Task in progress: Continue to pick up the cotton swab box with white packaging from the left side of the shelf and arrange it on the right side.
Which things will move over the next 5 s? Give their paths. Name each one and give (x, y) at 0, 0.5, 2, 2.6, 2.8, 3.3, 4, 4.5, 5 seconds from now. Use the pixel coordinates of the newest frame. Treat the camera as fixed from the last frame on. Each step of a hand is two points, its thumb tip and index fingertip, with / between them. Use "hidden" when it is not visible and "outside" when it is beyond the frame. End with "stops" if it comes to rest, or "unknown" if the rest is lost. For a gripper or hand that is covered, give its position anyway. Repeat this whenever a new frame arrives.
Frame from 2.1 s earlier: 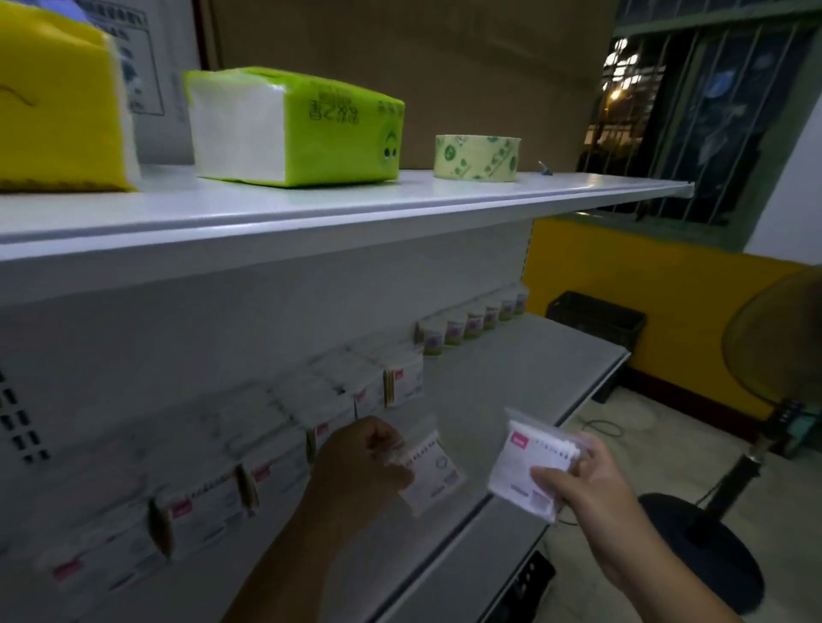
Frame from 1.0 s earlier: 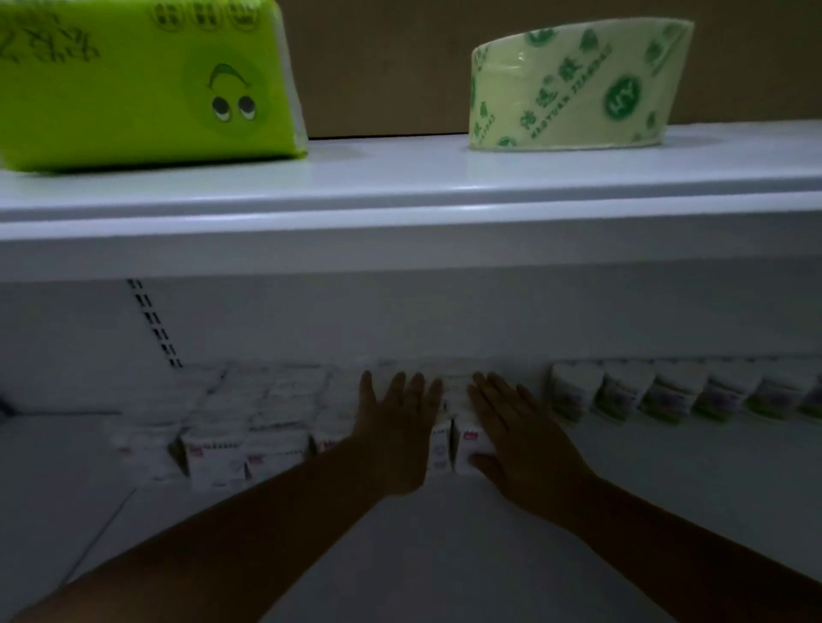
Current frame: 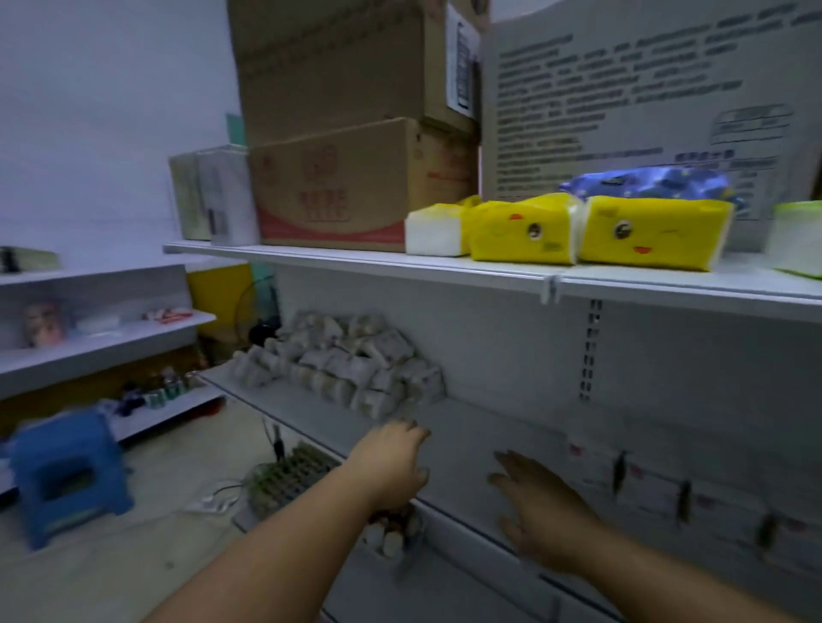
white cotton swab pack: hidden (345, 364) (353, 367) (466, 479) (515, 518) (557, 482) (586, 473) (587, 472) (581, 474)
white cotton swab pack: hidden hidden (426, 401) (535, 541) (634, 608) (639, 523) (644, 496) (648, 492) (641, 492)
left hand: (431, 463)/(429, 424) (316, 465)/(333, 452) (368, 376)/(367, 369) (481, 472)/(492, 488) (525, 519)/(536, 520) (561, 484)/(547, 479) (594, 481)/(568, 427) (599, 477)/(574, 436) (485, 432)/(485, 395)
right hand: (492, 508)/(477, 459) (399, 468)/(395, 432) (433, 406)/(439, 412) (536, 586)/(564, 555) outside (648, 544)/(671, 533) (647, 520)/(659, 500) (651, 519)/(649, 515) (557, 513)/(552, 507)

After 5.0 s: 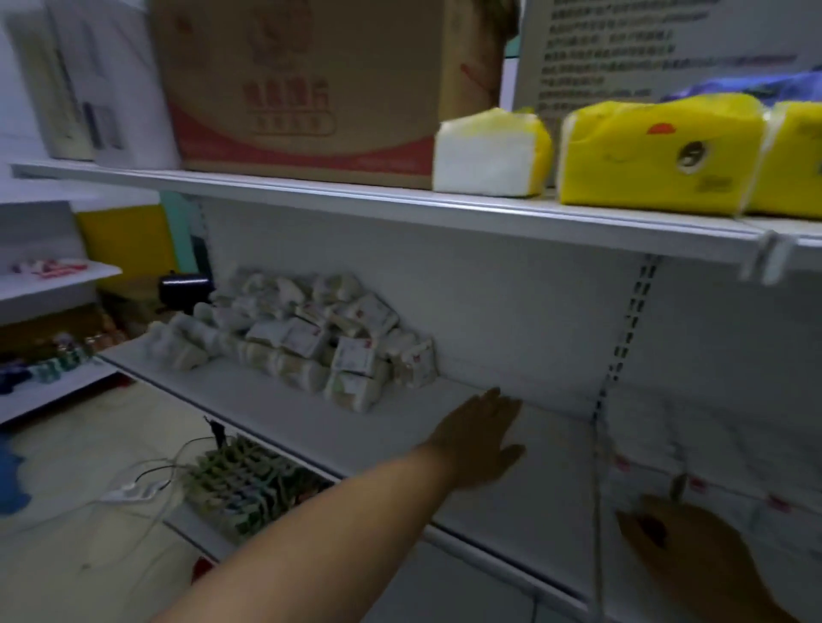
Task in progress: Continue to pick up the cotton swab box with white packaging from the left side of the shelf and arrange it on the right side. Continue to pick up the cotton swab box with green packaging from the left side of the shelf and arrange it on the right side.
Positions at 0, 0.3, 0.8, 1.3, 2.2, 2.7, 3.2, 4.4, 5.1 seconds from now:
white cotton swab pack: (303, 339) (303, 339) (303, 339) (312, 344) (339, 346) (492, 468) outside (815, 545) (809, 543)
white cotton swab pack: (353, 357) (353, 357) (353, 357) (355, 356) (385, 358) (569, 524) outside outside hidden
left hand: (521, 436)/(512, 385) (350, 403)/(352, 375) (287, 349)/(287, 343) (305, 337)/(292, 320) (317, 347)/(333, 336) (474, 497)/(482, 464) outside (807, 541)/outside (711, 512)/(713, 430)
right hand: (617, 535)/(620, 533) (423, 461)/(423, 440) (365, 363)/(375, 350) (352, 360)/(374, 335) (400, 354)/(404, 340) (578, 535)/(599, 498) outside outside outside/(812, 504)

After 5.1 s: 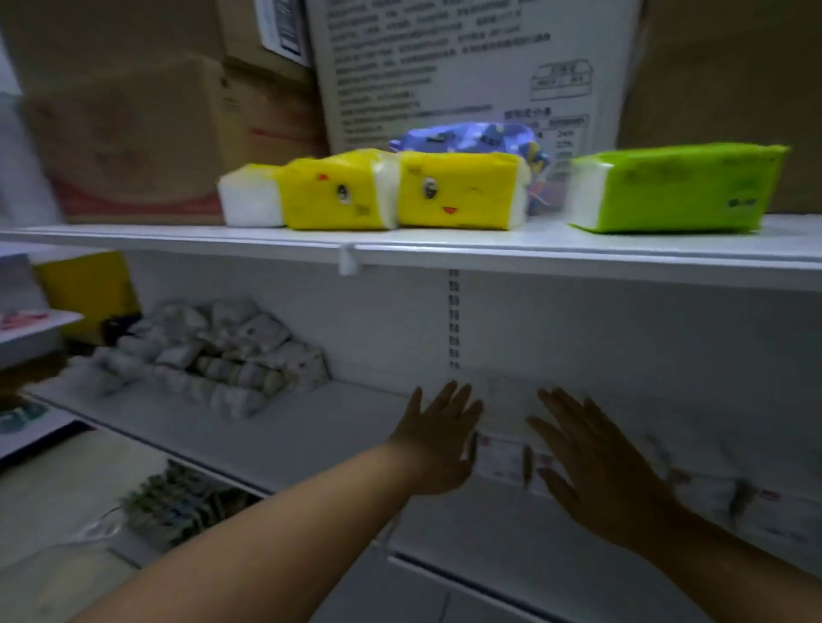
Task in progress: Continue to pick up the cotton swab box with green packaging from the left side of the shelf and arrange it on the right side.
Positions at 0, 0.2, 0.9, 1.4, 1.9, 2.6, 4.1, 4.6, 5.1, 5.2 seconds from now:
green heart-shaped cotton swab box: (206, 390) (206, 390) (206, 390) (211, 395) (203, 368) (317, 507) outside outside outside outside
green heart-shaped cotton swab box: (236, 401) (236, 401) (236, 401) (238, 399) (261, 399) (353, 576) outside outside outside outside
left hand: (469, 455)/(479, 392) (305, 458)/(315, 407) (157, 453)/(175, 429) (194, 395)/(211, 360) (197, 367)/(195, 359) (322, 475)/(305, 519) outside outside outside outside
right hand: (537, 451)/(543, 440) (404, 471)/(398, 428) (239, 435)/(268, 403) (230, 403)/(267, 392) (272, 396)/(277, 382) (382, 562)/(374, 539) outside outside outside outside

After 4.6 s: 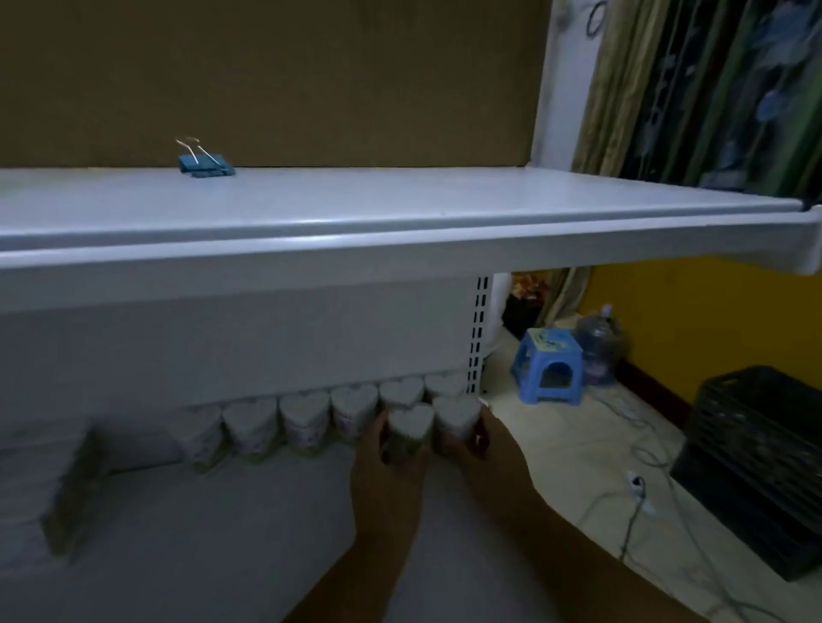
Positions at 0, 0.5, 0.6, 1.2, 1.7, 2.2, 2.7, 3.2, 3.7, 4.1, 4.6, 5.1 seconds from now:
green heart-shaped cotton swab box: (410, 430) (409, 427) (409, 430) (409, 430) (409, 430) (409, 430) (409, 430) (416, 430) (394, 444) (373, 475) (408, 442) (401, 425)
left hand: (432, 434)/(395, 402) (425, 440)/(383, 406) (397, 443)/(365, 424) outside unknown
right hand: (441, 434)/(451, 407) (435, 429)/(471, 388) (468, 415)/(489, 392) outside outside outside (438, 527)/(431, 456) (506, 512)/(493, 461) (460, 498)/(450, 456) (367, 493)/(381, 441) (402, 471)/(409, 436) (402, 467)/(414, 439)

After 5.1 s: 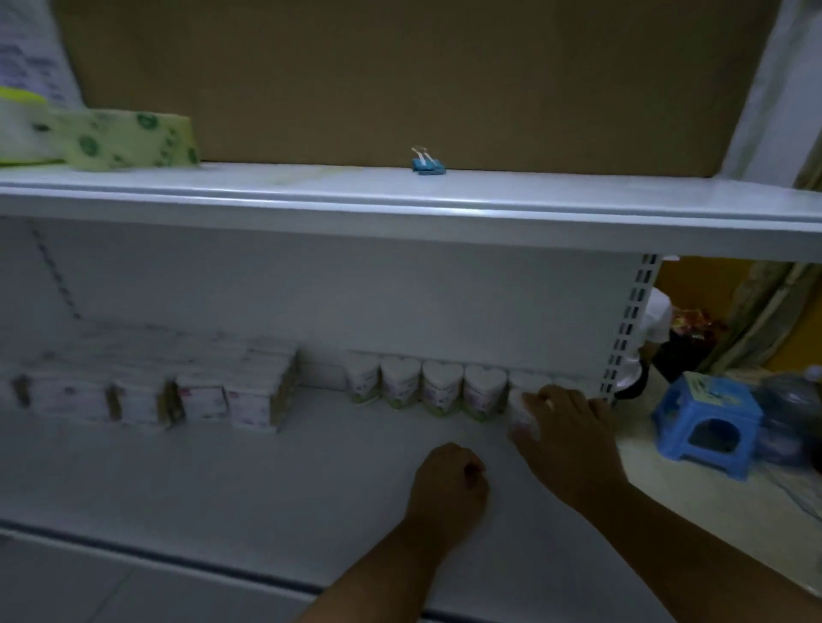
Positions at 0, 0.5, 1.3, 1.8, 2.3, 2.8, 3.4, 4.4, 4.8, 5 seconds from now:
green heart-shaped cotton swab box: hidden hidden hidden hidden outside outside outside (48, 536) (317, 482) (383, 451)
green heart-shaped cotton swab box: hidden hidden outside outside outside outside outside (58, 594) (324, 515) (404, 470)
left hand: (472, 465)/(475, 457) (29, 439)/(53, 375) outside outside outside outside outside (65, 573)/(107, 511) (305, 555)/(346, 476) (360, 530)/(394, 454)
right hand: (521, 445)/(536, 425) (145, 468)/(152, 446) outside outside outside outside outside (119, 574)/(152, 576) (361, 505)/(383, 489) (417, 478)/(452, 451)

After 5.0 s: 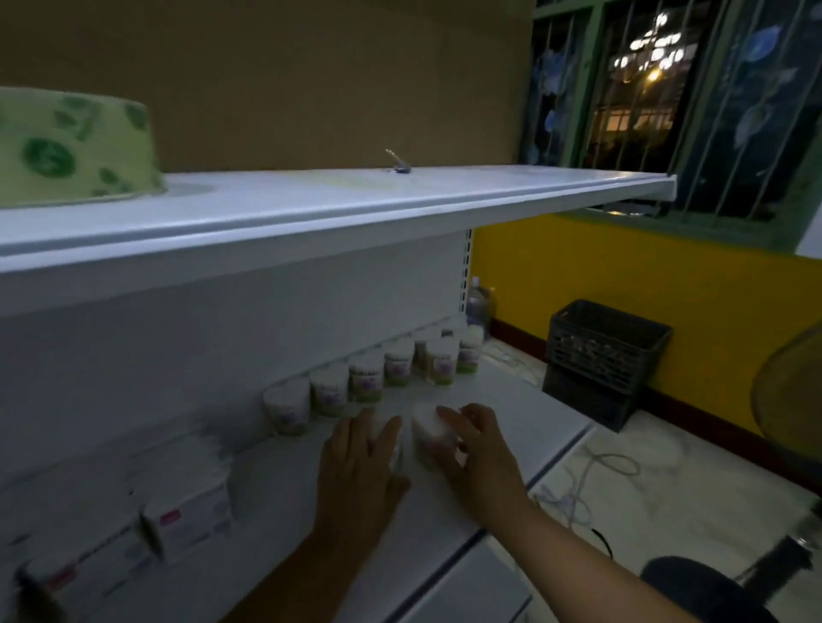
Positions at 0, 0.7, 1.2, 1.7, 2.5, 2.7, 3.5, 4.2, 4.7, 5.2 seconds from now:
green heart-shaped cotton swab box: (392, 443) (394, 387) (381, 388) stops
green heart-shaped cotton swab box: (433, 437) (416, 371) stops
left hand: (405, 523)/(391, 444) (403, 444)/(394, 397) (356, 439)/(338, 380) unknown
right hand: (433, 441)/(439, 406) (417, 370)/(415, 356) (394, 425)/(384, 403) unknown

